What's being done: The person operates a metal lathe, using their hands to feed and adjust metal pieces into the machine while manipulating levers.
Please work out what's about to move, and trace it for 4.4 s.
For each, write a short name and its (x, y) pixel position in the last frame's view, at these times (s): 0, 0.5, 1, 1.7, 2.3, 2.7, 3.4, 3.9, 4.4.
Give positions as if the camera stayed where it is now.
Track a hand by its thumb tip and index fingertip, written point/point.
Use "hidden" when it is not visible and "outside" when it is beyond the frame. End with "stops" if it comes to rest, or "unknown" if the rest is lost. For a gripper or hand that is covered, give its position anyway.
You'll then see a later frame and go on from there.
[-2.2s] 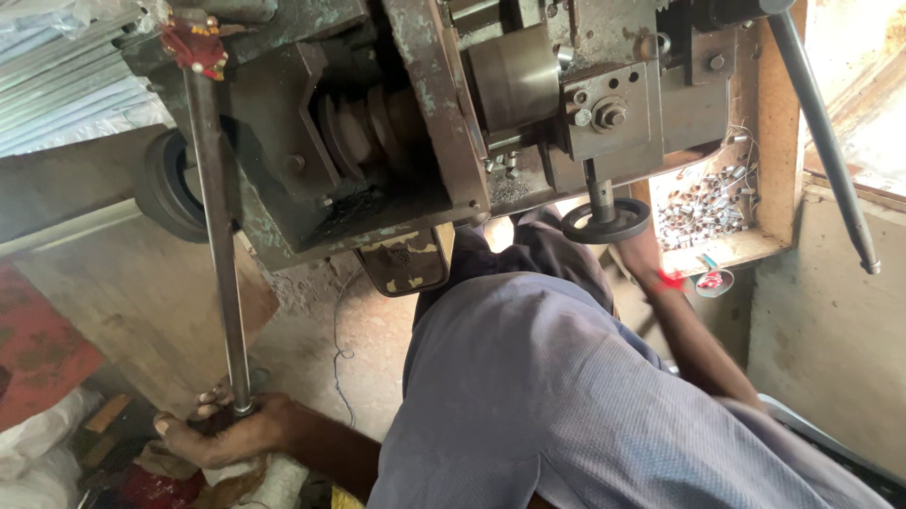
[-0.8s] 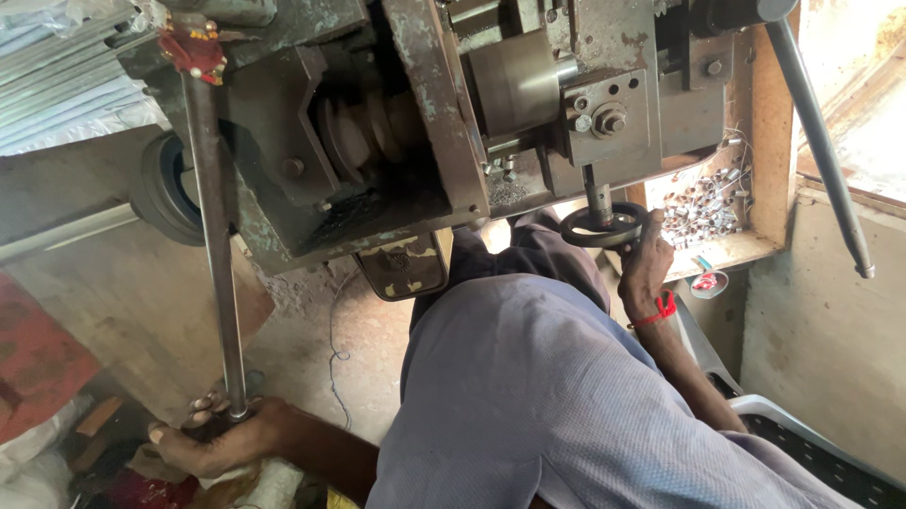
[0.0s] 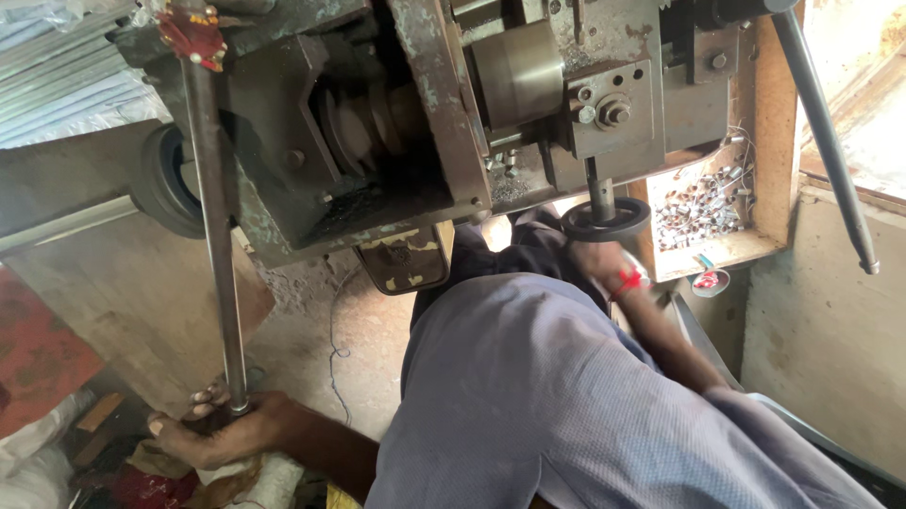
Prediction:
left hand: (197, 403)/(163, 427) (217, 398)/(183, 426) (196, 402)/(164, 430) (193, 404)/(160, 430) (198, 404)/(168, 430) (210, 409)/(179, 429) (199, 398)/(168, 428) stops
right hand: (574, 230)/(577, 230) (600, 232)/(588, 220) (605, 224)/(602, 218) (674, 205)/(634, 242) (587, 238)/(584, 229) (578, 240)/(577, 231) (585, 242)/(580, 239) (672, 214)/(624, 239) (682, 204)/(645, 243)

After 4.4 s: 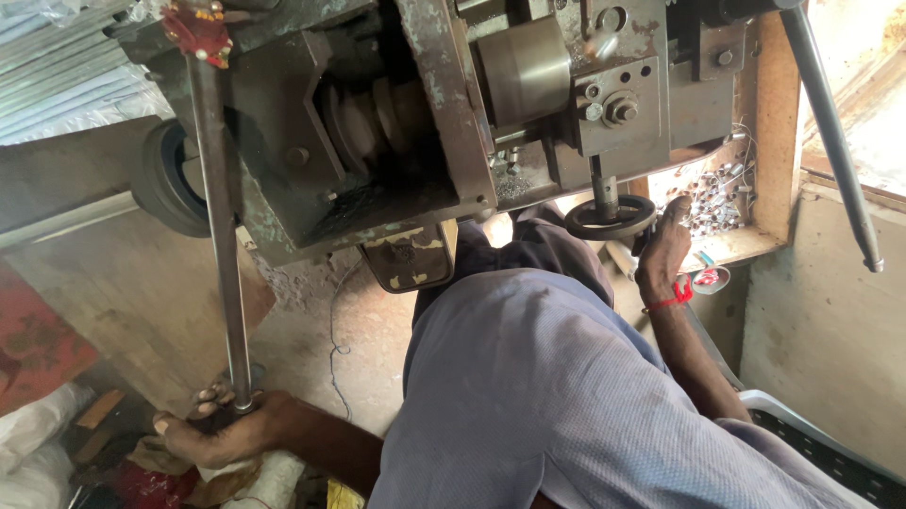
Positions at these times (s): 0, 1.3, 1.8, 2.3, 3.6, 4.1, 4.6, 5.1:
left hand: (200, 399)/(171, 426) (195, 398)/(163, 427) (203, 396)/(168, 430) (198, 398)/(168, 421) (202, 406)/(162, 427) (208, 399)/(170, 427) (201, 406)/(164, 422) (183, 416)/(154, 421)
right hand: (685, 202)/(647, 240) (614, 225)/(611, 220) (667, 214)/(624, 224) (684, 201)/(645, 237) (619, 232)/(611, 227) (666, 215)/(624, 220) (680, 202)/(636, 241) (620, 226)/(611, 228)

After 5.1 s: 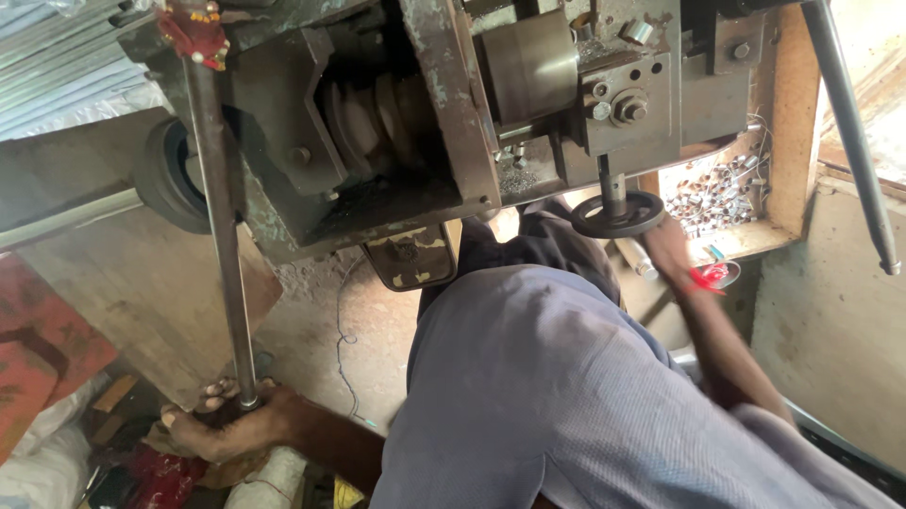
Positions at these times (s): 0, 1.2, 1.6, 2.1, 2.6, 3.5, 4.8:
left hand: (190, 409)/(162, 413) (167, 423)/(153, 408) (214, 395)/(177, 414) (204, 402)/(174, 423) (175, 416)/(172, 395) (188, 408)/(168, 407) (198, 402)/(165, 412)
right hand: (629, 220)/(620, 221) (648, 219)/(617, 231) (699, 204)/(649, 235) (613, 219)/(598, 232) (590, 235)/(582, 233) (617, 227)/(602, 249) (632, 228)/(620, 235)

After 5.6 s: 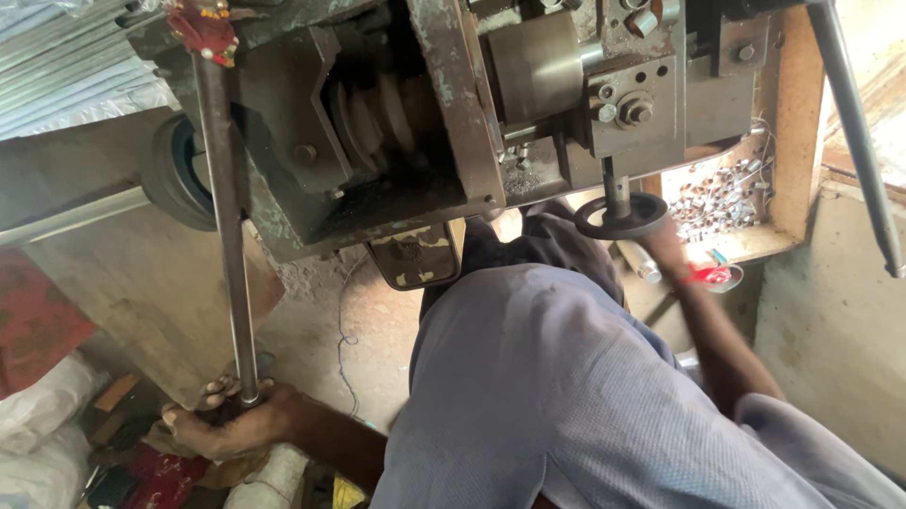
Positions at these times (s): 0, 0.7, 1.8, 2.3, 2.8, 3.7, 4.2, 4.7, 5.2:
left hand: (179, 425)/(173, 406) (218, 395)/(182, 415) (237, 382)/(191, 408) (190, 419)/(171, 401) (215, 397)/(179, 416) (205, 410)/(168, 411) (224, 396)/(189, 408) (191, 420)/(166, 417) (205, 402)/(167, 421)
right hand: (618, 230)/(613, 216) (698, 207)/(648, 236) (604, 231)/(595, 220) (628, 223)/(619, 219) (686, 206)/(641, 216) (615, 219)/(611, 215) (614, 224)/(603, 217) (610, 229)/(605, 224) (686, 203)/(641, 205)

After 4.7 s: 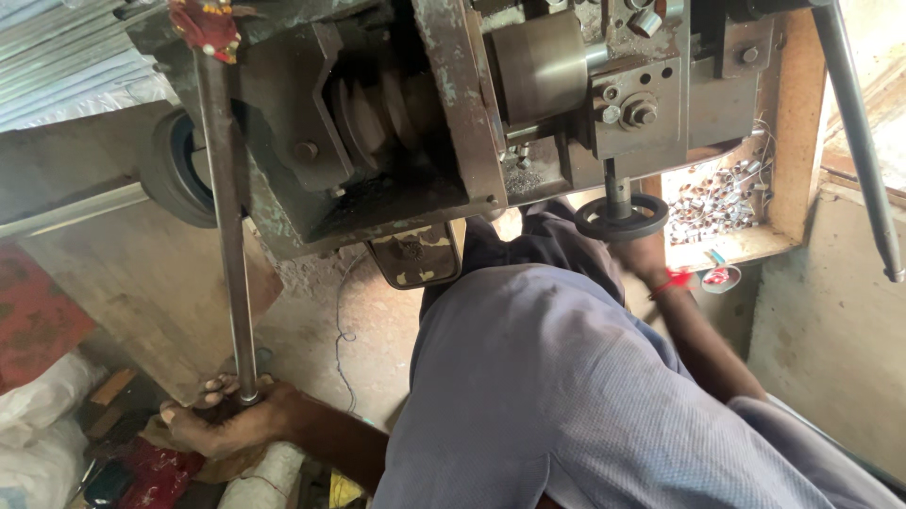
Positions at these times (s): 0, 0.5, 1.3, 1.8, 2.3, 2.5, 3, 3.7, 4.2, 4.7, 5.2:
left hand: (190, 418)/(164, 415) (204, 400)/(166, 419) (173, 415)/(163, 395) (209, 403)/(190, 405) (175, 424)/(167, 398) (205, 401)/(176, 412) (178, 416)/(157, 411) (188, 409)/(163, 408) (214, 388)/(174, 414) (228, 376)/(176, 411) (225, 378)/(180, 413)
right hand: (611, 228)/(606, 222) (689, 202)/(643, 203) (629, 218)/(623, 217) (613, 221)/(607, 221) (598, 233)/(596, 232) (640, 221)/(617, 231) (703, 204)/(655, 236) (646, 224)/(631, 234) (594, 227)/(588, 224) (602, 234)/(594, 239) (695, 202)/(647, 224)

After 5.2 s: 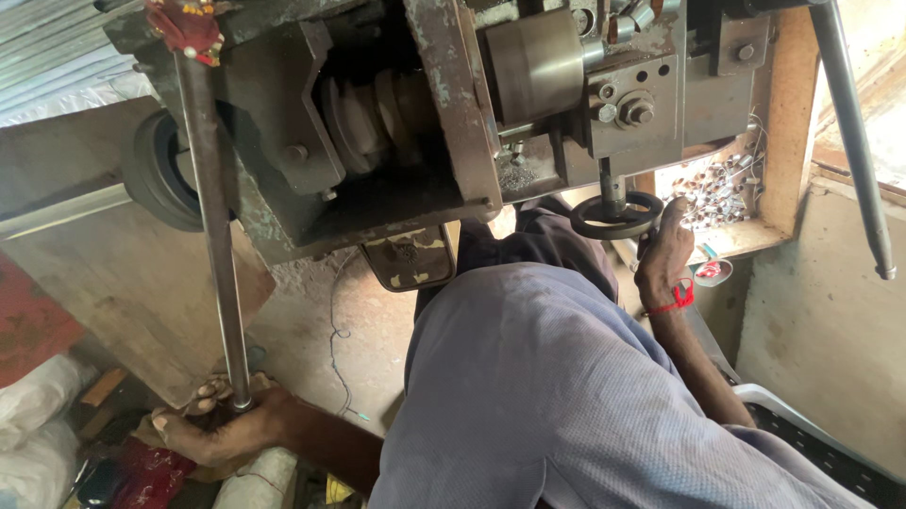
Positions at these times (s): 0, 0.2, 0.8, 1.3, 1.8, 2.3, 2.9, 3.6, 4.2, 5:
right hand: (687, 202)/(640, 224) (690, 200)/(645, 231) (631, 236)/(618, 235) (601, 234)/(593, 239) (602, 237)/(591, 245) (681, 202)/(639, 211) (592, 218)/(594, 220) (588, 230)/(580, 224) (634, 231)/(614, 248) (696, 204)/(653, 235)

